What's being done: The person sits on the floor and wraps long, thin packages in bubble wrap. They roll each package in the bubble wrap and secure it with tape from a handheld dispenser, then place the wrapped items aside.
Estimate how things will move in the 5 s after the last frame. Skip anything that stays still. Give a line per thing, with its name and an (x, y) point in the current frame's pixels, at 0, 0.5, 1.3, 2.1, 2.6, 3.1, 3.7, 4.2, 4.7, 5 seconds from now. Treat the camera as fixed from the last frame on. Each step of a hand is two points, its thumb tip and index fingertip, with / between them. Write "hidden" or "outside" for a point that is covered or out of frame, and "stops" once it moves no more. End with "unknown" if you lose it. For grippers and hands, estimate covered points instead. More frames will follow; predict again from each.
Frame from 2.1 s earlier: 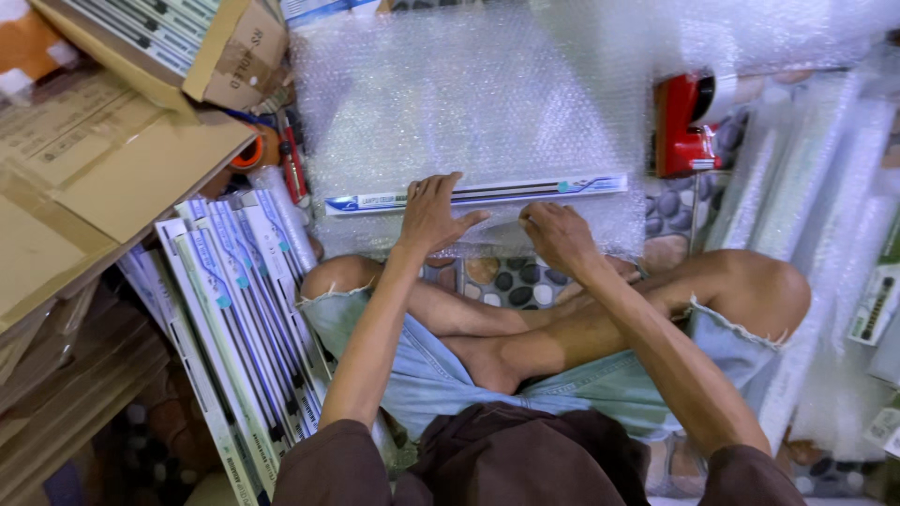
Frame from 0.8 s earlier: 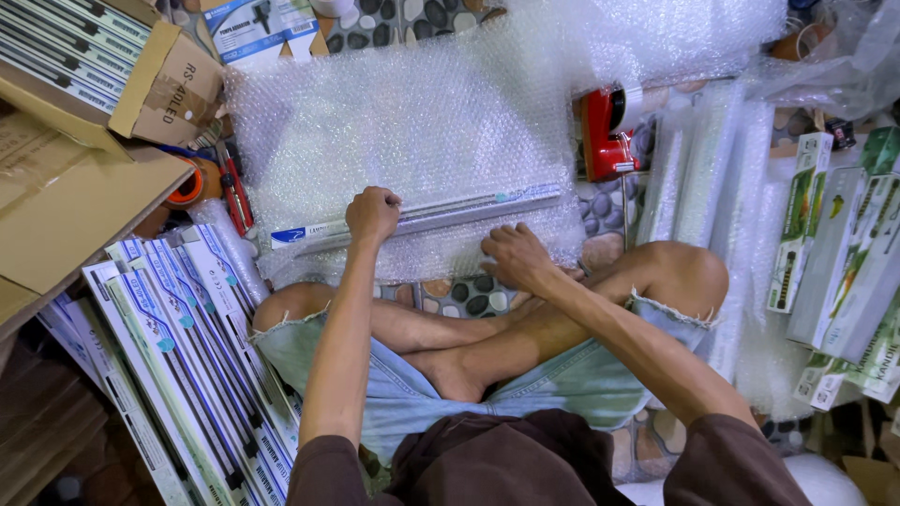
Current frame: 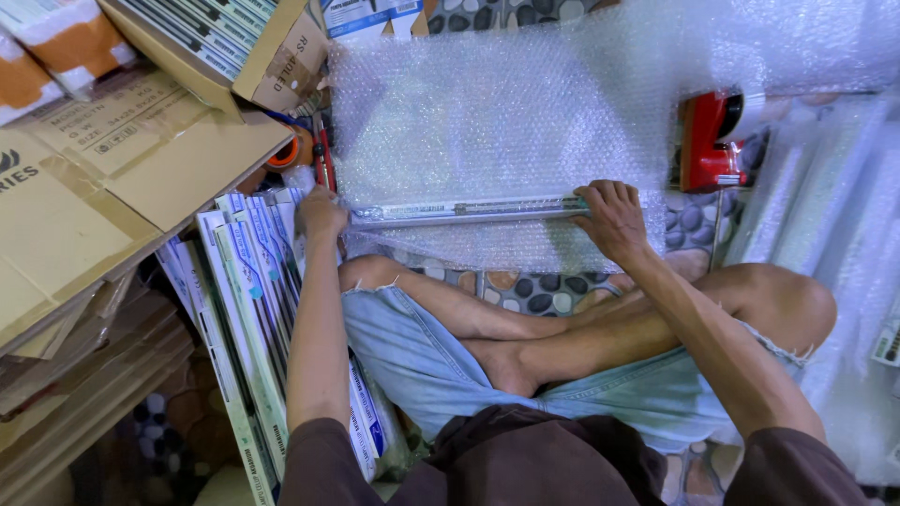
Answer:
long thin lamp package: (471, 211) (493, 214) (490, 154) (443, 152) (525, 237) (506, 258) (492, 264) (516, 270) (541, 277) (533, 263)
bubble wrap sheet: (492, 134) (499, 140) (494, 111) (443, 152) (525, 237) (506, 258) (492, 264) (516, 270) (541, 277) (533, 263)
left hand: (349, 217)/(339, 204) (501, 230)/(475, 207) (505, 159)/(477, 130) (470, 146)/(465, 154) (519, 296)/(509, 258) (505, 298)/(498, 261) (508, 302)/(500, 279) (533, 305)/(520, 274) (549, 319)/(550, 284) (546, 306)/(543, 269)
right hand: (573, 226)/(576, 195) (566, 243)/(582, 212) (521, 132)/(541, 97) (525, 217)/(523, 171) (720, 172)/(736, 165) (742, 185)/(737, 188) (727, 203)/(720, 214) (709, 220)/(717, 222) (601, 184)/(618, 178) (685, 194)/(740, 176)

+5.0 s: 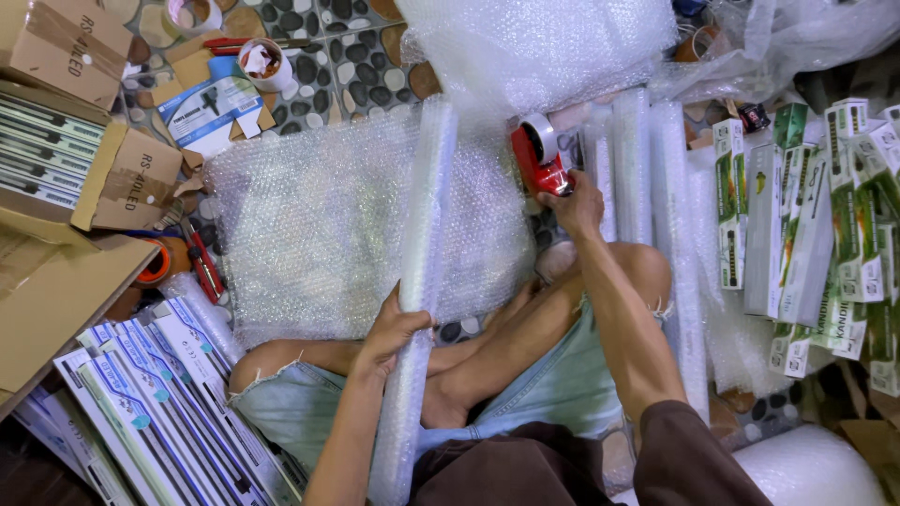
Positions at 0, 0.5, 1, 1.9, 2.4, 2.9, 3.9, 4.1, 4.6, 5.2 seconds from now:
long thin lamp package: (418, 298) (423, 294) (427, 276) (392, 292) (396, 284) (393, 290) (725, 199) (678, 224) (662, 253) hidden
bubble wrap sheet: (418, 298) (423, 294) (427, 276) (392, 292) (396, 284) (393, 290) (725, 199) (678, 224) (662, 253) hidden
long thin lamp package: hidden hidden hidden hidden hidden hidden hidden hidden (174, 490) (361, 266)
bubble wrap sheet: (366, 225) (366, 225) (366, 225) (366, 225) (366, 225) (366, 225) (366, 225) (366, 225) (366, 225) (358, 206)
left hand: (439, 333)/(430, 301) (440, 329)/(433, 297) (447, 304)/(429, 268) (412, 334)/(375, 312) (416, 334)/(375, 313) (415, 333)/(372, 312) (436, 331)/(406, 288) (442, 318)/(412, 272) (214, 487)/outside (388, 271)/(390, 245)
right hand: (533, 200)/(570, 174) (553, 170)/(555, 171) (484, 231)/(486, 238) (547, 159)/(567, 149) (550, 176)/(551, 174) (479, 249)/(491, 254) (705, 270)/(764, 236) (677, 308)/(713, 282) (691, 273)/(701, 252) (428, 302)/(428, 300)

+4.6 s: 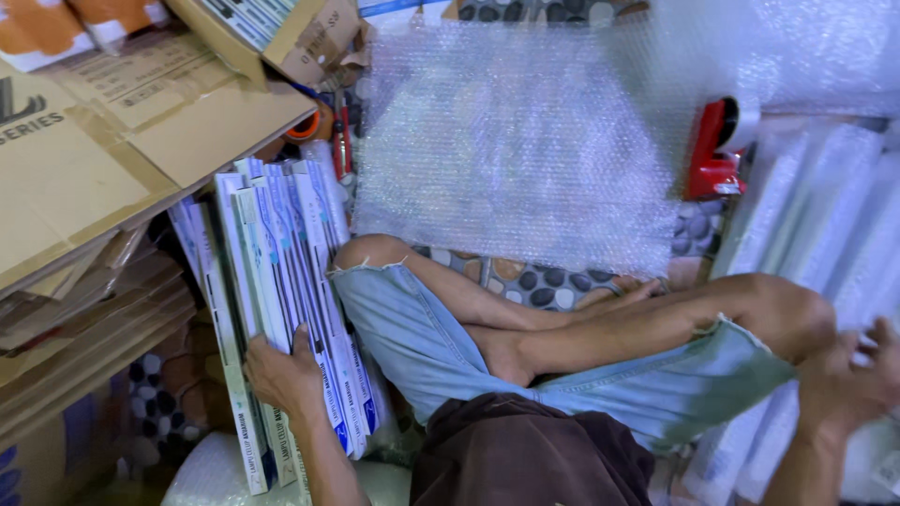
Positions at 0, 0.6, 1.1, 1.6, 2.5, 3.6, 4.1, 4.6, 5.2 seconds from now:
long thin lamp package: (274, 323) (496, 196) (515, 205) (514, 194) (498, 202) (511, 206) (513, 160) (507, 100) (438, 203)
bubble wrap sheet: (517, 148) (518, 135) (526, 137) (518, 125) (516, 124) (521, 128) (520, 102) (513, 79) (443, 198)
left hand: (304, 335)/(268, 348) (518, 211)/(533, 186) (530, 222)/(545, 197) (508, 193)/(505, 191) (396, 224)/(381, 194) (513, 207)/(481, 185) (531, 188)/(509, 157) (544, 116)/(529, 83) (464, 226)/(458, 196)
right hand: (858, 344)/(883, 326) (541, 256)/(540, 255) (539, 252)/(542, 252) (551, 180)/(555, 177) (587, 225)/(594, 197) (575, 233)/(594, 208) (530, 162)/(560, 124) (529, 129)/(551, 77) (685, 161)/(676, 146)

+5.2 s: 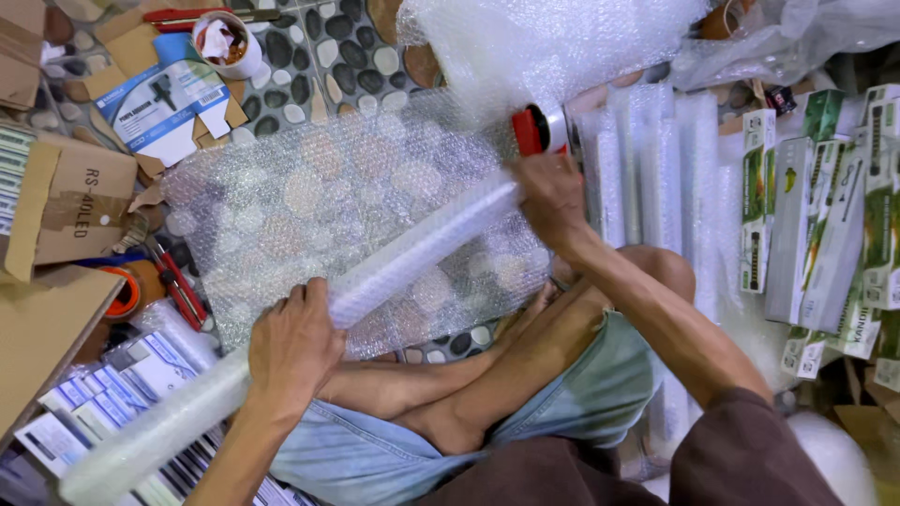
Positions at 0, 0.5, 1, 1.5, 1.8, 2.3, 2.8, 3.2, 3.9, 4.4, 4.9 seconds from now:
long thin lamp package: (302, 330) (417, 344) (414, 348) (438, 372) (409, 338) (390, 333) (391, 338) (387, 340) (378, 342) (531, 320) (694, 285)
bubble wrap sheet: (302, 330) (417, 344) (414, 348) (438, 372) (409, 338) (390, 333) (391, 338) (387, 340) (378, 342) (531, 320) (694, 285)
left hand: (343, 337)/(321, 312) (430, 364)/(416, 336) (430, 341)/(414, 316) (456, 377)/(452, 358) (423, 368)/(389, 337) (403, 363)/(364, 332) (406, 358)/(368, 331) (409, 360)/(371, 330) (396, 355)/(389, 344) (491, 408)/(434, 346) outside
right hand: (520, 182)/(506, 173) (584, 180)/(579, 185) (480, 241)/(484, 243) (414, 268)/(414, 268) (470, 222)/(479, 224) (588, 179)/(583, 182) (577, 207)/(590, 199) (574, 197)/(584, 216) (371, 328)/(409, 311) (484, 294)/(534, 241) (694, 273)/(711, 273)

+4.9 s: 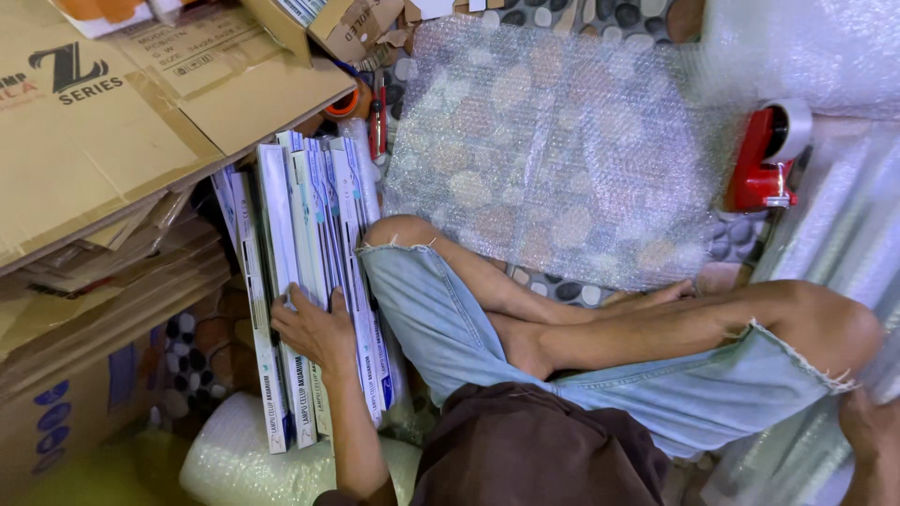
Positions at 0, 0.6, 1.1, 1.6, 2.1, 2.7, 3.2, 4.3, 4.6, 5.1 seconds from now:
long thin lamp package: (865, 351) outside stops
bubble wrap sheet: (865, 351) outside stops
long thin lamp package: (309, 295) (461, 193) (530, 209) (543, 208) (538, 208) (538, 207) (534, 206) (544, 201) (532, 194) (539, 150)
bubble wrap sheet: (548, 152) (548, 152) (562, 133) (558, 132) (552, 128) (555, 135) (561, 136) (562, 126) (558, 122) (565, 95)
left hand: (339, 301)/(292, 294) (450, 227)/(449, 193) (534, 224)/(553, 203) (559, 241)/(553, 194) (547, 211)/(541, 210) (545, 202)/(536, 209) (435, 205)/(443, 191) (545, 209)/(516, 187) (546, 201)/(513, 187) (557, 164)/(537, 128)
right hand: (856, 357)/(873, 372) (563, 279)/(567, 256) (560, 260)/(567, 264) (573, 259)/(573, 257) (579, 210)/(589, 200) (616, 240)/(620, 229) (634, 248)/(649, 223) (631, 241)/(676, 222) (632, 232)/(665, 210) (566, 130)/(601, 103)

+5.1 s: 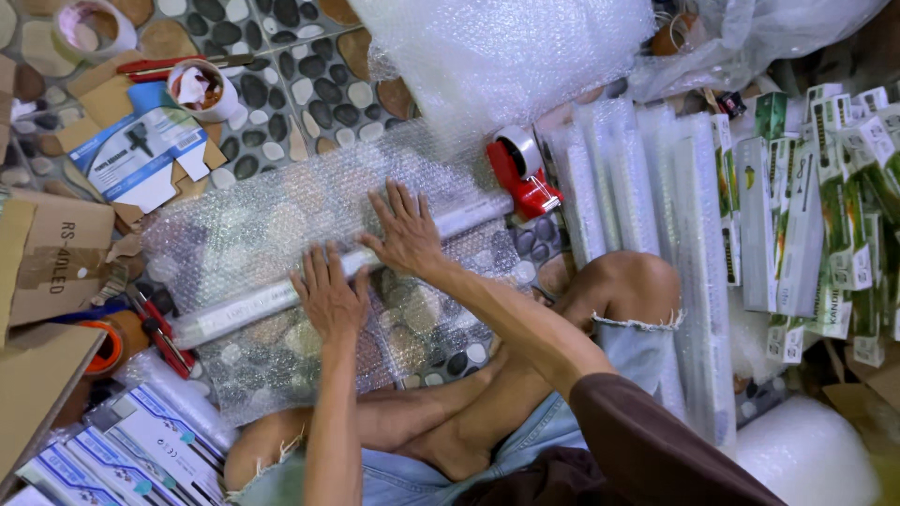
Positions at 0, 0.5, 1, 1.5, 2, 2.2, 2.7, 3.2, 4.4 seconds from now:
long thin lamp package: (345, 270) (319, 211) (257, 351) (397, 367) (389, 373) (391, 372) (403, 367) (380, 334) (396, 356)
bubble wrap sheet: (330, 225) (316, 198) (257, 351) (397, 367) (389, 373) (391, 372) (403, 367) (380, 334) (396, 356)
left hand: (370, 271)/(331, 249) (350, 222)/(327, 198) (289, 329)/(286, 339) (424, 429)/(401, 388) (417, 393)/(395, 368) (424, 392)/(401, 367) (438, 410)/(437, 388) (412, 369)/(399, 343) (420, 387)/(428, 351)
right hand: (356, 243)/(371, 199) (349, 218)/(345, 183) (417, 302)/(381, 271) (545, 192)/(547, 186) (559, 218)/(573, 214) (530, 237)/(535, 232) (449, 278)/(463, 250) (501, 209)/(529, 187) (435, 325)/(436, 286)

